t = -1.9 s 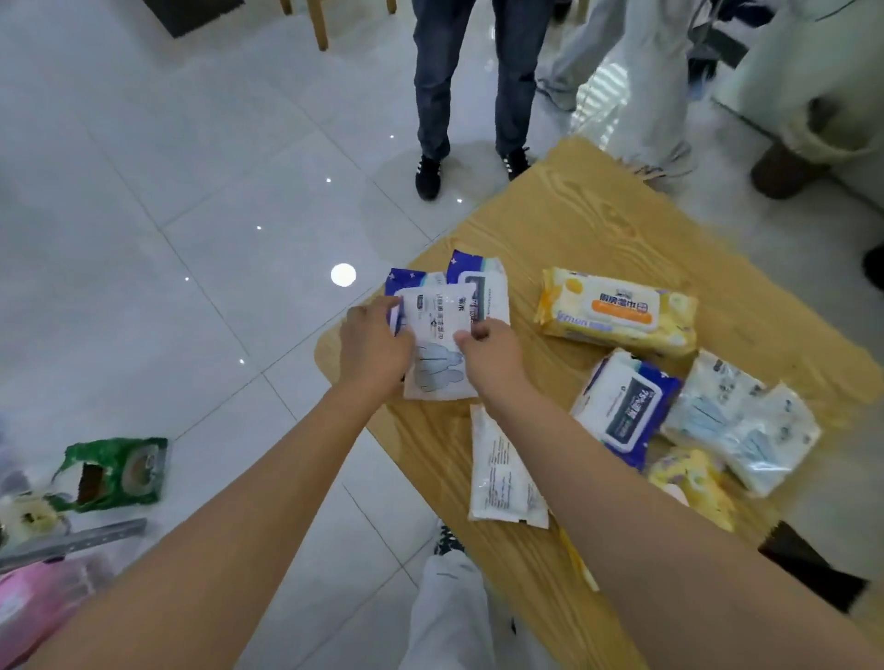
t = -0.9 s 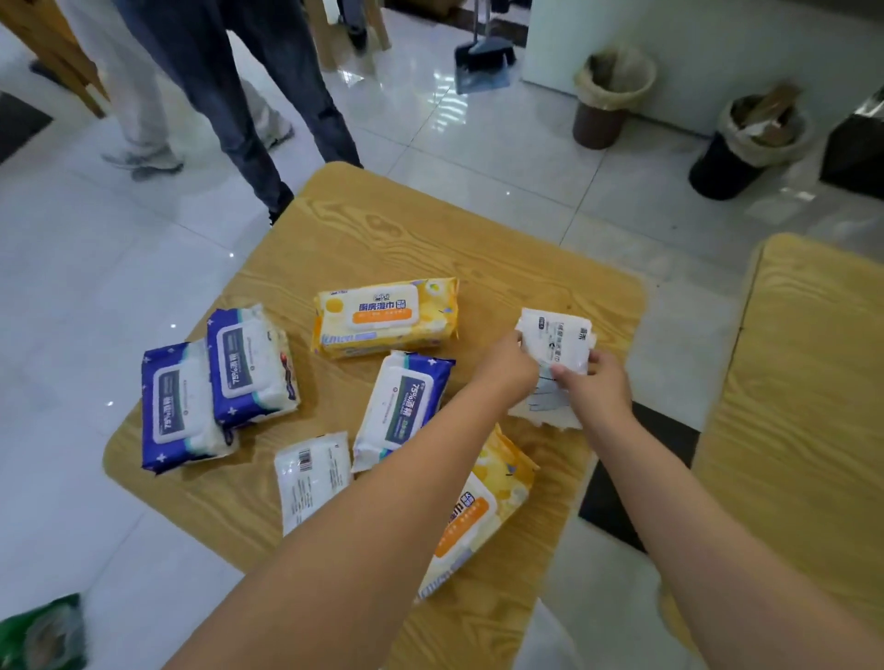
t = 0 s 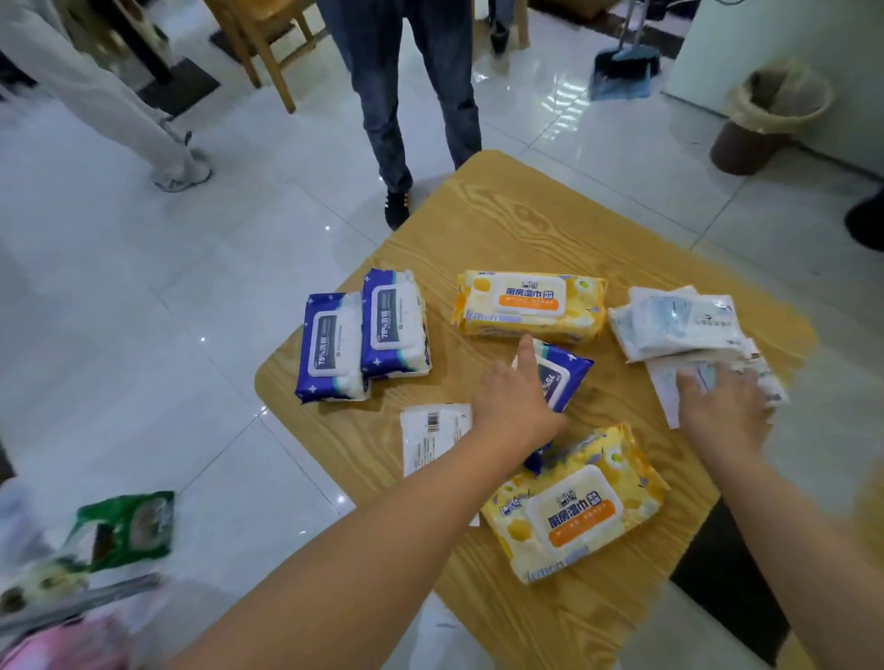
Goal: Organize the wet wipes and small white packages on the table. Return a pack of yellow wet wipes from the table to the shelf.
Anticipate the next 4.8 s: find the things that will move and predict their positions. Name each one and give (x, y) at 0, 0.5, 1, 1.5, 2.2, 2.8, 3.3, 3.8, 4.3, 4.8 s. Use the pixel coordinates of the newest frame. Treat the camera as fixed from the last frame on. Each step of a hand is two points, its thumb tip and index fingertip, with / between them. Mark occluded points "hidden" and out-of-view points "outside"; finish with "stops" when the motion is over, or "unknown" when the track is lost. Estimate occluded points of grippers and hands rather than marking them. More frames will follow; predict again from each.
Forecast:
small white package with barcode: (435, 445) (435, 445) (435, 445) (492, 408) (673, 386) (673, 386) (660, 414) (688, 414) stops
blue wet wipes pack: (547, 390) (383, 292) (349, 320) stops
yellow wet wipes pack: (575, 503) (575, 503) (575, 503) (575, 503) (575, 503) (523, 412) (532, 382) (539, 376) (528, 385) (535, 382)
left hand: (565, 418)/(523, 333) (395, 292)/(345, 250) (393, 365)/(383, 357) (497, 392)/(501, 397) (634, 433)/(592, 395) (536, 410)/(508, 386) (576, 315)/(575, 279) (538, 378)/(530, 385) (493, 415)/(493, 429) (478, 362)/(423, 368)
right hand: (684, 366)/(715, 365) (380, 287)/(402, 270) (447, 390)/(469, 378) (504, 389)/(511, 382) (695, 419)/(724, 407) (541, 412)/(548, 415) (631, 418)/(704, 421) (631, 409)/(629, 420) (540, 429)/(536, 462) (562, 321)/(606, 320)

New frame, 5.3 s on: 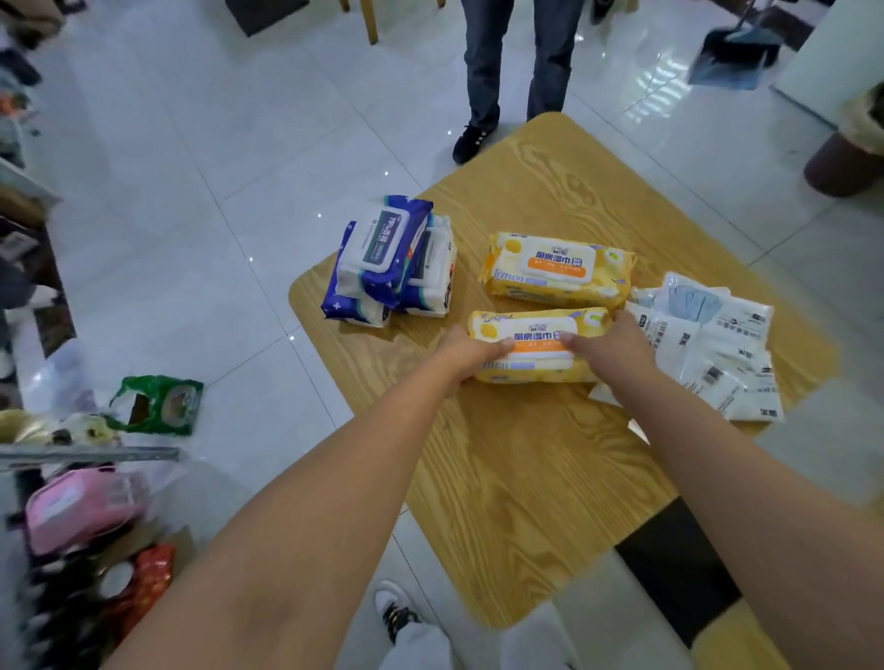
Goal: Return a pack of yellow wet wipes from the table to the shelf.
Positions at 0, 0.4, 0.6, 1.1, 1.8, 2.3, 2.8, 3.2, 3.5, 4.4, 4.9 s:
yellow wet wipes pack: (539, 345) (499, 275) (325, 198) hidden hidden hidden hidden hidden hidden hidden hidden
left hand: (516, 339)/(485, 338) (458, 273)/(444, 279) (246, 203)/(269, 223) unknown
right hand: (556, 330)/(604, 319) (547, 238)/(597, 201) (366, 119)/(434, 127) unknown

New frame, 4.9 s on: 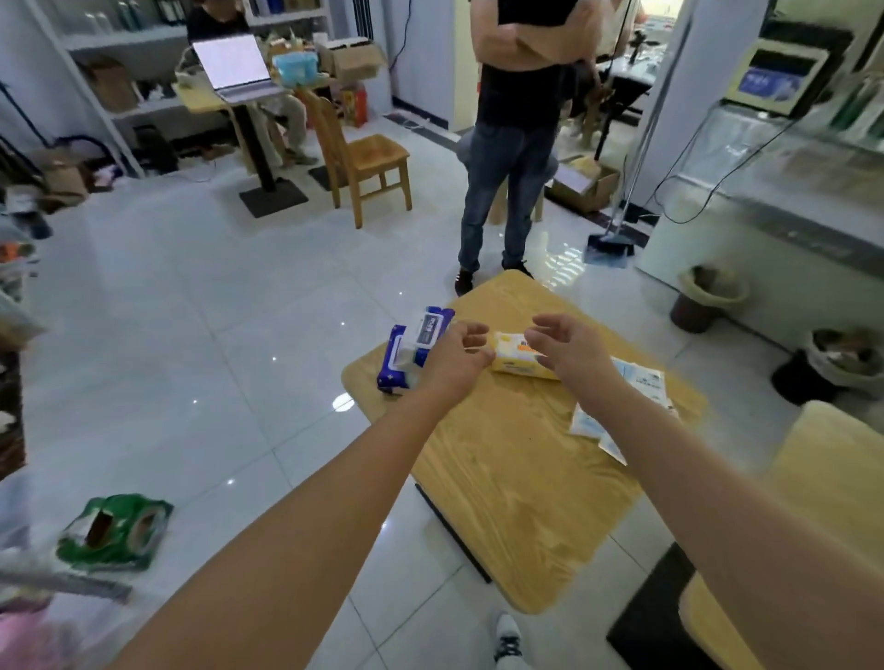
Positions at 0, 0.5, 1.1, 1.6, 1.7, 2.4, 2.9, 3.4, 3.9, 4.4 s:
yellow wet wipes pack: (525, 355) (539, 346) (537, 356) (492, 281) (425, 277) hidden hidden hidden hidden hidden
left hand: (491, 350)/(488, 329) (505, 340)/(487, 335) (520, 344)/(502, 350) (461, 295)/(448, 246) (393, 320)/(350, 241) unknown
right hand: (524, 333)/(529, 322) (571, 326)/(574, 339) (554, 340)/(567, 354) (530, 262)/(511, 272) (467, 254)/(451, 265) unknown

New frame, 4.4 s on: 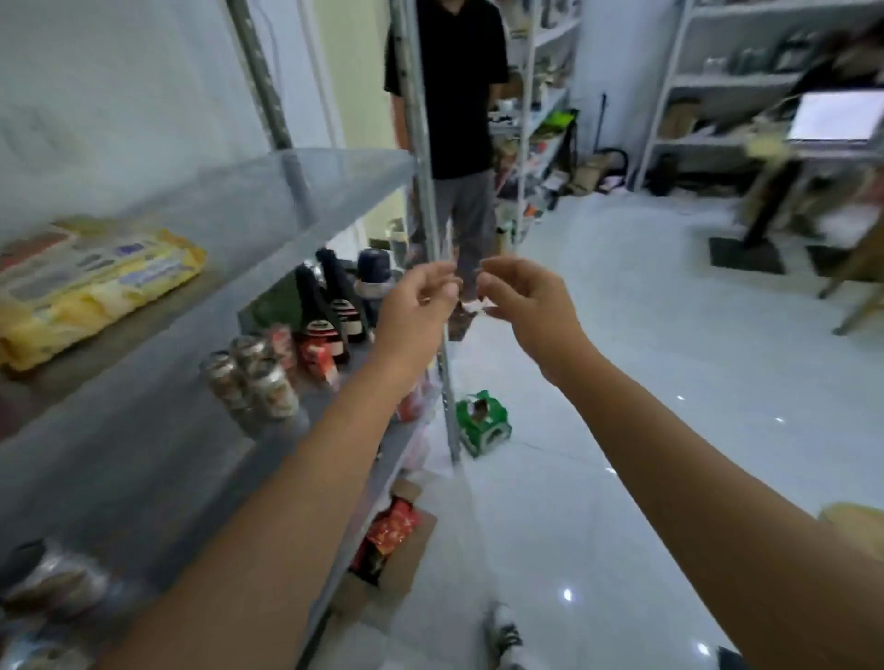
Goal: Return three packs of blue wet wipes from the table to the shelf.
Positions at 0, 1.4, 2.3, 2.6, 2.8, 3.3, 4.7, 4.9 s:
blue wet wipes pack: hidden outside outside outside outside (841, 305) (204, 148) (195, 157)
blue wet wipes pack: outside outside outside outside outside outside (274, 178) (259, 186)
left hand: (450, 288)/(455, 272) outside outside outside outside (834, 297)/(782, 308) (202, 125)/(199, 159) (193, 136)/(190, 170)
right hand: (480, 279)/(477, 272) outside outside outside outside outside (277, 148)/(267, 163) (261, 164)/(249, 174)

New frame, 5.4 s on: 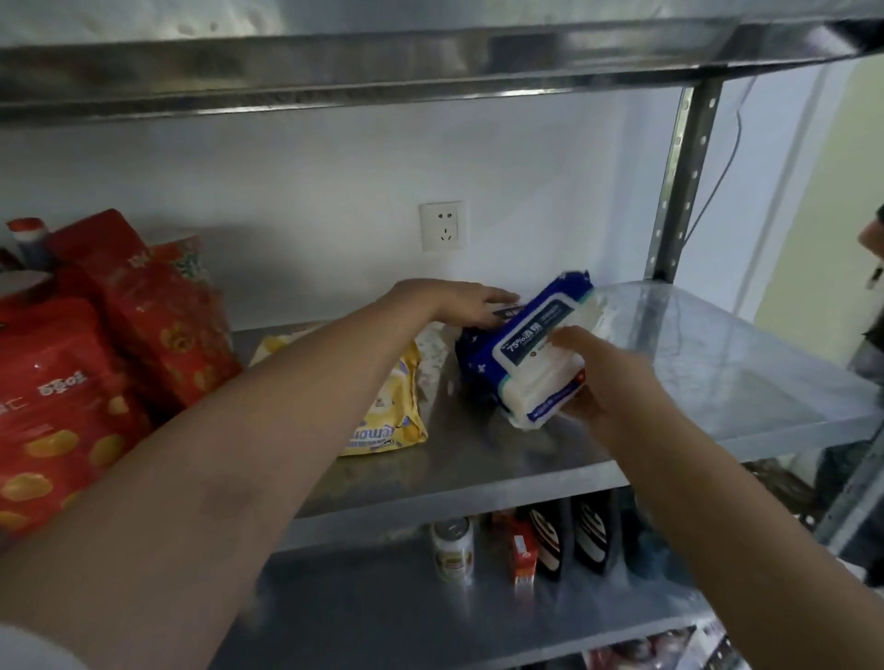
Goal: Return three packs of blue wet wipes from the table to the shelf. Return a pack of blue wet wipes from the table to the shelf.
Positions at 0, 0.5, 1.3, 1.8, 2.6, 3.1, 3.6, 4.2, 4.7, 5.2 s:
blue wet wipes pack: (478, 345) (492, 324) (488, 320) stops
blue wet wipes pack: (543, 351) (509, 382) (489, 376) (487, 378) (502, 380) stops
left hand: (507, 331)/(515, 301) (490, 316)/(482, 295) (476, 329)/(479, 304) (473, 325)/(477, 299) (623, 484)/(658, 481) unknown
right hand: (547, 333)/(565, 336) (517, 405)/(514, 340) (514, 384)/(512, 340) (522, 384)/(514, 342) (734, 536)/(732, 493) unknown

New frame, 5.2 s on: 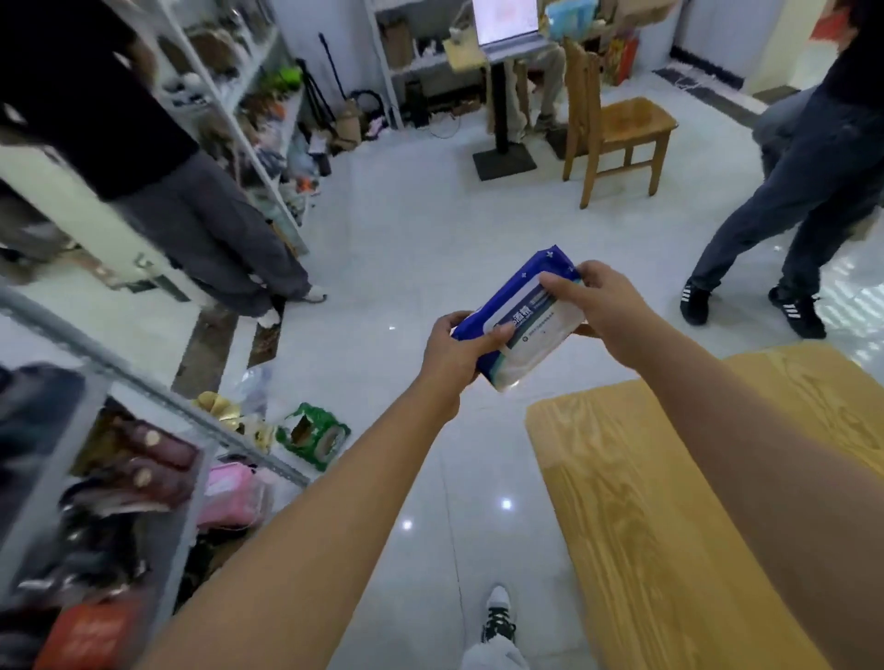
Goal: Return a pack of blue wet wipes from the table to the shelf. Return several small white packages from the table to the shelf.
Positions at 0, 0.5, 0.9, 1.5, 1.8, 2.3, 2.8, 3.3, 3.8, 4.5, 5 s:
blue wet wipes pack: (522, 318) (39, 371) outside outside outside outside outside outside outside stops
left hand: (512, 327)/(478, 315) outside outside outside outside outside outside outside outside outside outside
right hand: (539, 277)/(553, 275) outside/(61, 300) outside outside outside outside outside outside outside outside outside

